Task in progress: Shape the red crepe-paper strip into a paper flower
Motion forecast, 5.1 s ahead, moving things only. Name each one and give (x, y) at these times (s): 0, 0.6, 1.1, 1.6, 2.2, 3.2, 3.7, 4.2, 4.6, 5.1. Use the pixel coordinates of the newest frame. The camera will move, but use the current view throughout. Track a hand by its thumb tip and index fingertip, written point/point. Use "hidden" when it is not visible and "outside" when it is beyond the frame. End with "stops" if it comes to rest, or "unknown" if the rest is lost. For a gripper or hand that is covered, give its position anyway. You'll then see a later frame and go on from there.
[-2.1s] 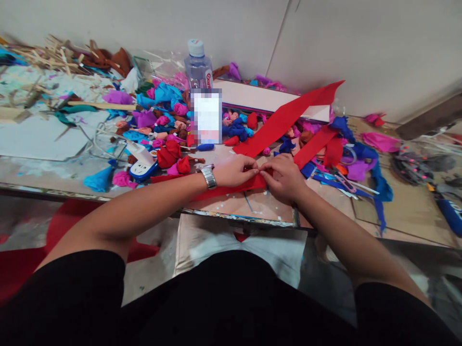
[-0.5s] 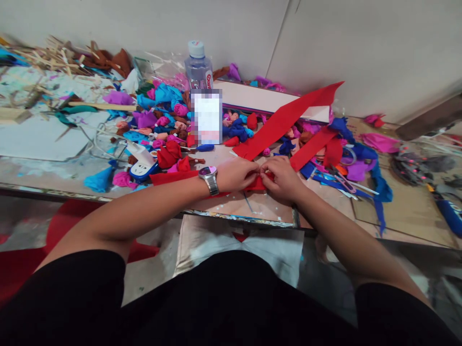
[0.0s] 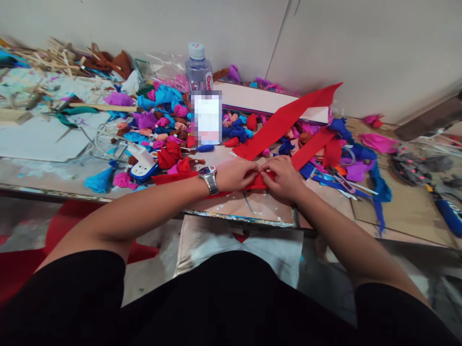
left hand: (254, 175)/(255, 174) (252, 173)/(253, 175) (255, 176)/(250, 180) (260, 177)/(248, 183) (256, 175)/(249, 180) (257, 174)/(251, 180) (254, 175)/(253, 179) (255, 174)/(251, 180) (251, 167)/(248, 173) (254, 179)/(255, 177)

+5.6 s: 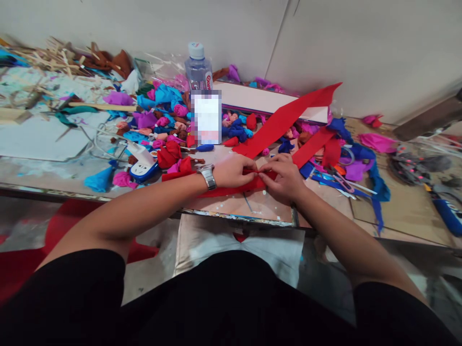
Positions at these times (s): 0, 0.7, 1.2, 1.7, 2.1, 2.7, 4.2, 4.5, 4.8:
left hand: (256, 175)/(255, 177) (253, 175)/(255, 178) (250, 176)/(252, 180) (255, 172)/(253, 178) (255, 173)/(251, 178) (248, 170)/(249, 175) (257, 171)/(253, 176) stops

